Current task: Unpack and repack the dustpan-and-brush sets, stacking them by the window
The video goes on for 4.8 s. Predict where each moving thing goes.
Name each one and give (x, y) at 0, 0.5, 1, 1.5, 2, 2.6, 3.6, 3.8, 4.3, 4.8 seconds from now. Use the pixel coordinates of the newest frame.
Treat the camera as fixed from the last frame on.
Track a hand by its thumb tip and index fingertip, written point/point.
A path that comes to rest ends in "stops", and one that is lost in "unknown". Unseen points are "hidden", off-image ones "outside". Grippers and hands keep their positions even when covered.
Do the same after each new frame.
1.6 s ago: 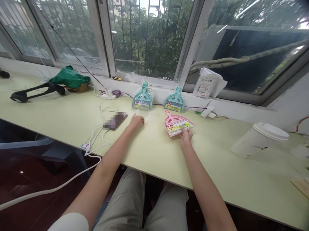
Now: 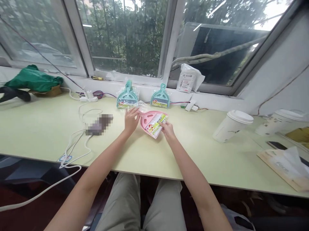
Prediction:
pink dustpan-and-brush set: (154, 123) (158, 124) (156, 122) (157, 117) (161, 116) (159, 115) (155, 119) (157, 120) (160, 108) (160, 99)
clear plastic bag: (140, 109) (132, 111) (145, 112) (156, 114) (160, 117) (159, 117) (155, 121) (157, 122) (160, 110) (160, 100)
left hand: (140, 114)/(143, 114) (135, 114)/(137, 115) (144, 115)/(138, 107) (151, 118)/(151, 115) (158, 123)/(159, 118) (155, 122)/(154, 120) (151, 123)/(152, 121) (149, 117)/(152, 120) (150, 114)/(151, 112) (152, 103)/(150, 97)
right hand: (159, 122)/(161, 121) (163, 123)/(165, 121) (161, 123)/(163, 122) (162, 119)/(164, 119) (165, 119)/(167, 117) (164, 118)/(165, 117) (166, 122)/(168, 116) (166, 122)/(168, 117) (168, 116)/(170, 112) (167, 105)/(171, 100)

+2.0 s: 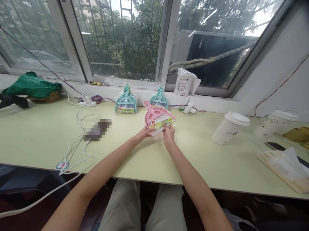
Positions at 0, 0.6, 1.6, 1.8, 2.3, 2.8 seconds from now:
pink dustpan-and-brush set: (158, 120) (156, 119) (153, 123) (155, 124) (158, 112) (157, 103)
clear plastic bag: (158, 121) (156, 121) (153, 125) (155, 126) (158, 114) (157, 104)
left hand: (155, 127)/(157, 122) (153, 126)/(153, 124) (149, 127)/(151, 125) (147, 121)/(150, 124) (148, 118)/(149, 116) (150, 107)/(148, 101)
right hand: (163, 123)/(165, 121) (162, 122)/(163, 121) (164, 125)/(166, 119) (164, 126)/(166, 121) (166, 120)/(167, 115) (165, 109)/(169, 104)

